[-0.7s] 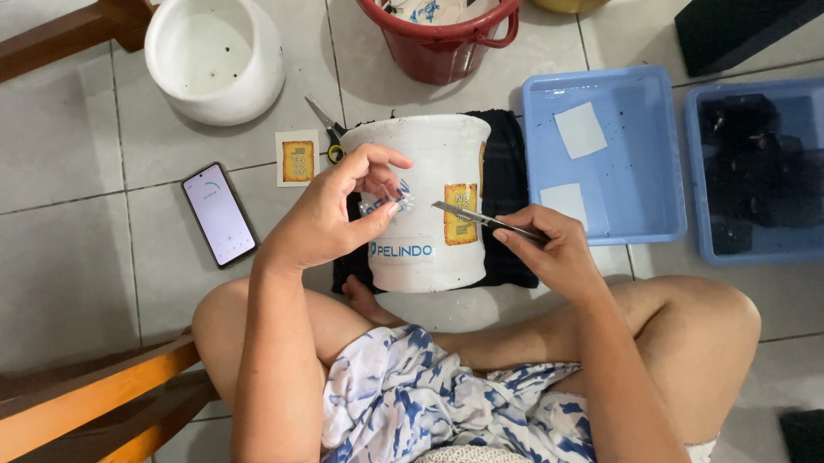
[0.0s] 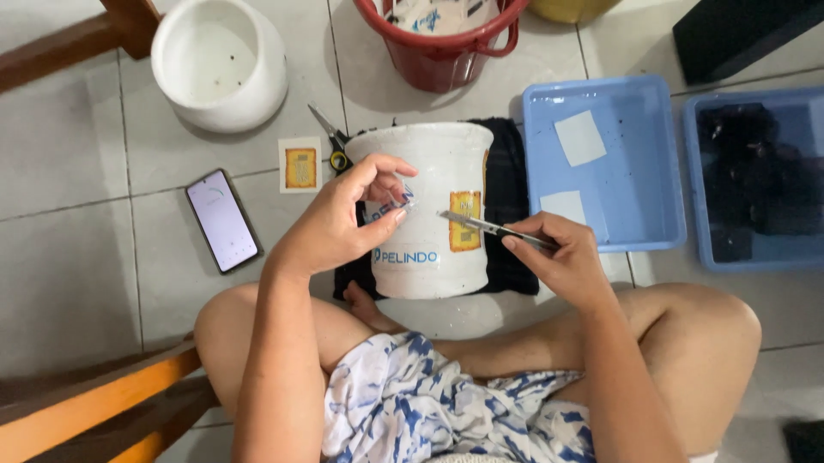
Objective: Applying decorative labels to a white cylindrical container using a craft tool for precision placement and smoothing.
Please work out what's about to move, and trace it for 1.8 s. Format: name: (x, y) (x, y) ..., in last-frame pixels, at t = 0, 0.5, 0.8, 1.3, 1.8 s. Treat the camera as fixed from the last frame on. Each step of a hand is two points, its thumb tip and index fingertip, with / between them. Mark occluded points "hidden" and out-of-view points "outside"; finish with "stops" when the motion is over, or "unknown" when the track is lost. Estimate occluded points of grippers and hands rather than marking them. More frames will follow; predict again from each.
metal craft knife: (497, 230) (578, 178) (596, 172) (597, 184) (618, 184)
crumpled clear decal film with blue print: (390, 203) outside (465, 59) stops
left hand: (399, 215)/(412, 171) outside outside (425, 136)/(409, 152) (449, 83)/(454, 33)
right hand: (509, 238)/(512, 229) (586, 198)/(586, 195) (605, 193)/(601, 191) (592, 196)/(592, 197) (603, 193)/(610, 192)

